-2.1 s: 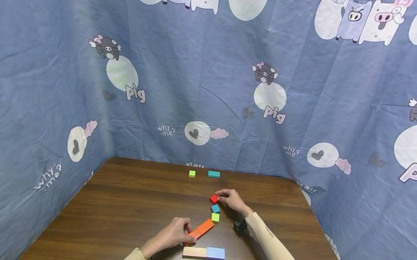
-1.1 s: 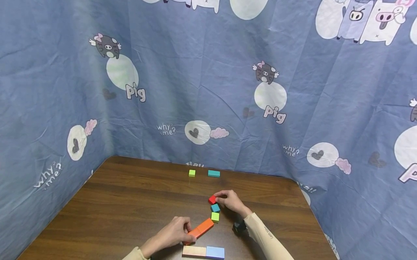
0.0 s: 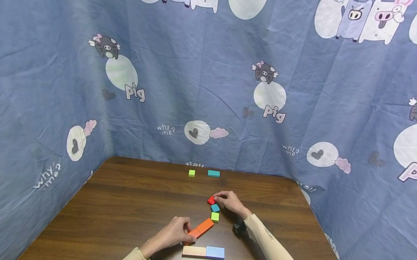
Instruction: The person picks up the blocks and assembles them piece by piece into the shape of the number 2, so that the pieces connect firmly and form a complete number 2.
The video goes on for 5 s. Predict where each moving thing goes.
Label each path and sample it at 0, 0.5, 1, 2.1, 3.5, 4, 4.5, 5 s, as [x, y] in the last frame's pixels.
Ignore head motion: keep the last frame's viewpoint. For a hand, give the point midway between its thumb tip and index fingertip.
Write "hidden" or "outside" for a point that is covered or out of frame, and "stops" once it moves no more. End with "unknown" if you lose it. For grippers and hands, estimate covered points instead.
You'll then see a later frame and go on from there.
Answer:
left hand: [188, 235] [188, 235] [188, 234] [190, 231] [189, 190] [195, 177] [198, 171] [202, 170]
right hand: [208, 196] [213, 189] [216, 192] [210, 205] stops

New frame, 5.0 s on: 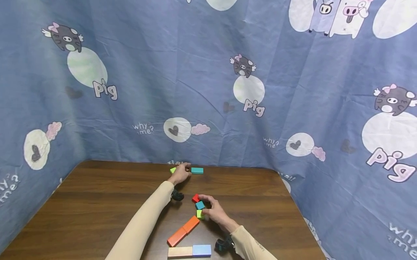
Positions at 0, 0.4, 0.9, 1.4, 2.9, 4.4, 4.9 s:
teal rectangular block: [197, 170] [197, 170] [197, 170] [198, 172] [191, 177] [183, 191] [183, 195]
left hand: [185, 168] [187, 168] [188, 168] [188, 170] [181, 176] [173, 189] [174, 193]

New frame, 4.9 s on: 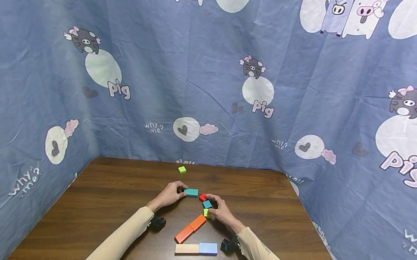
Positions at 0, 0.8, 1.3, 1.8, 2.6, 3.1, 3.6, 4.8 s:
left hand: [182, 191] [183, 193] [183, 193] [183, 192] [179, 186] [173, 179] [169, 170] [176, 167]

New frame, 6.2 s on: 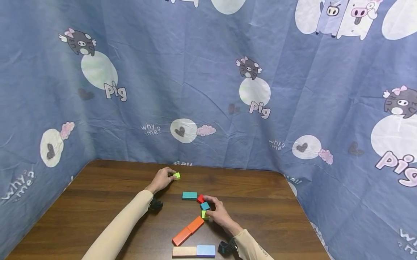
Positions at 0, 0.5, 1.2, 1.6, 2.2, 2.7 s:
small lime green cube block: [177, 176] [175, 179] [174, 186] [175, 190] [176, 194] [179, 194]
left hand: [171, 174] [169, 177] [169, 184] [169, 189] [171, 192] [173, 192]

